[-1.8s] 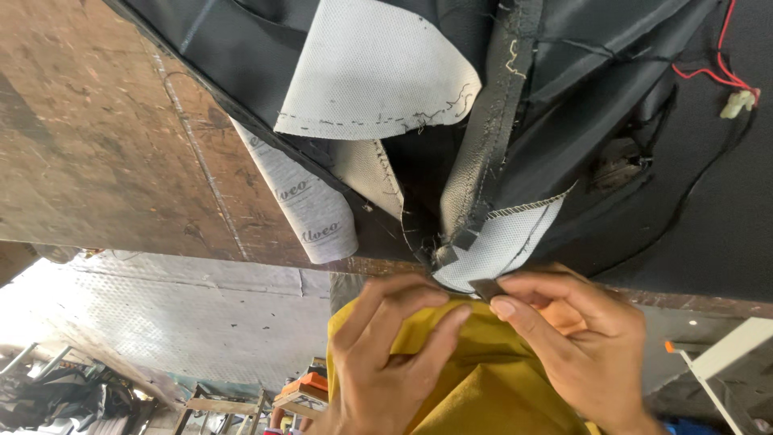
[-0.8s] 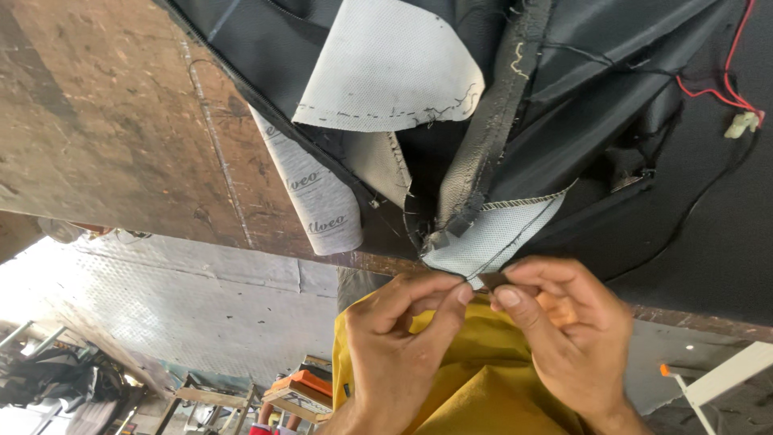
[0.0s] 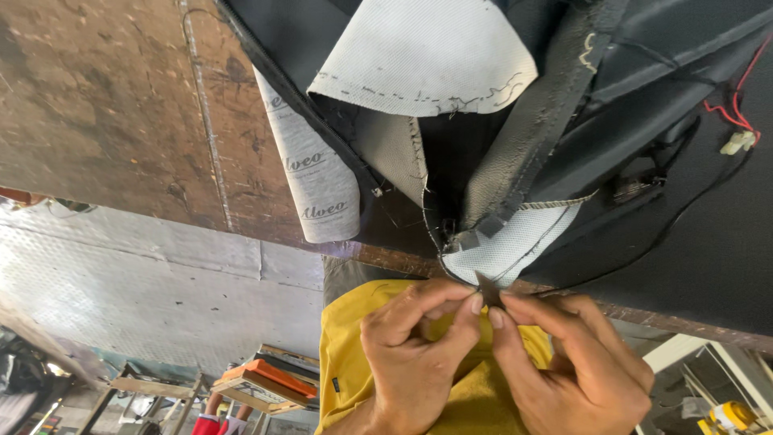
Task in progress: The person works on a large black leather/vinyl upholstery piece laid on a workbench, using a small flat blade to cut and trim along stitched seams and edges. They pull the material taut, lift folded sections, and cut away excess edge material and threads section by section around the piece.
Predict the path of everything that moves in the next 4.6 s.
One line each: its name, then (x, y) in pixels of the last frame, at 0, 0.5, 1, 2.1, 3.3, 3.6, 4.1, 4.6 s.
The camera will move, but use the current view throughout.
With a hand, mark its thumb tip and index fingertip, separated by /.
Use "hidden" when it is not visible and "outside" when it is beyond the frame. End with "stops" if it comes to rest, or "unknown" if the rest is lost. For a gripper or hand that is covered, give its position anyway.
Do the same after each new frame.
black vinyl upholstery piece: (483, 103) (475, 107) (471, 113) (488, 76) (483, 40) (493, 52) (500, 82) (511, 108)
small flat metal blade: (488, 289) (479, 287) (469, 291) (603, 306) (613, 342) (630, 328) (662, 385) (597, 410)
left hand: (475, 305)/(464, 291) (466, 311)/(456, 297) (461, 313)/(446, 296) (480, 346)/(515, 321) (499, 332)/(490, 336) (512, 355)/(512, 346) (529, 372)/(523, 363) (542, 393)/(532, 382)
right hand: (501, 309)/(518, 286) (488, 305)/(504, 283) (480, 308)/(493, 286) (529, 303)/(556, 273) (523, 321)/(561, 315) (539, 319)/(575, 311) (622, 385)/(641, 317) (601, 421)/(631, 405)

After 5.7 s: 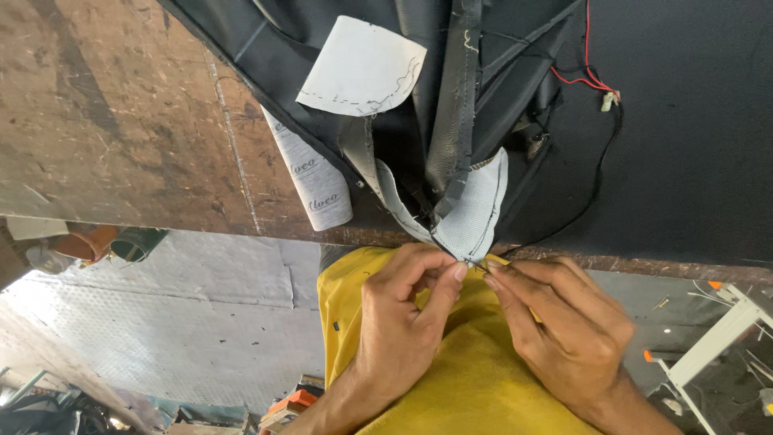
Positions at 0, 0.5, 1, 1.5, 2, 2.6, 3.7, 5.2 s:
small flat metal blade: (483, 268) (483, 270) (496, 279) (527, 269) (535, 258) (544, 256) (542, 286) (523, 285)
right hand: (495, 281)/(499, 264) (493, 281)/(499, 265) (510, 292)/(516, 277) (483, 268)/(482, 266) (484, 256)/(484, 258) (490, 253)/(488, 255) (537, 300)/(534, 239) (483, 280)/(486, 250)

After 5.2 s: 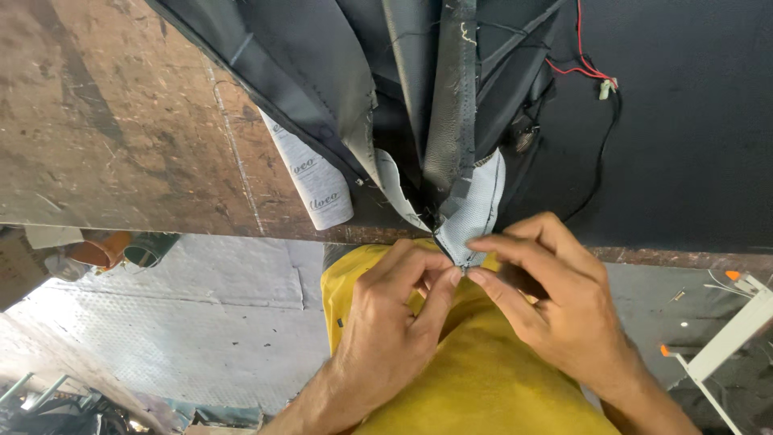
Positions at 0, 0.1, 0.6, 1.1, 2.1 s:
black vinyl upholstery piece: (395, 91) (394, 92) (386, 82) (376, 70) (385, 64)
small flat metal blade: (519, 279) (514, 287) (539, 249) (573, 225) (569, 208)
left hand: (452, 279)/(446, 272) (448, 275)/(443, 272) (467, 280)/(454, 244) (487, 248)/(495, 224) (494, 215)/(488, 203)
right hand: (479, 276)/(481, 245) (471, 274)/(467, 245) (487, 243)/(481, 232) (509, 236)/(507, 207) (520, 219)/(515, 211)

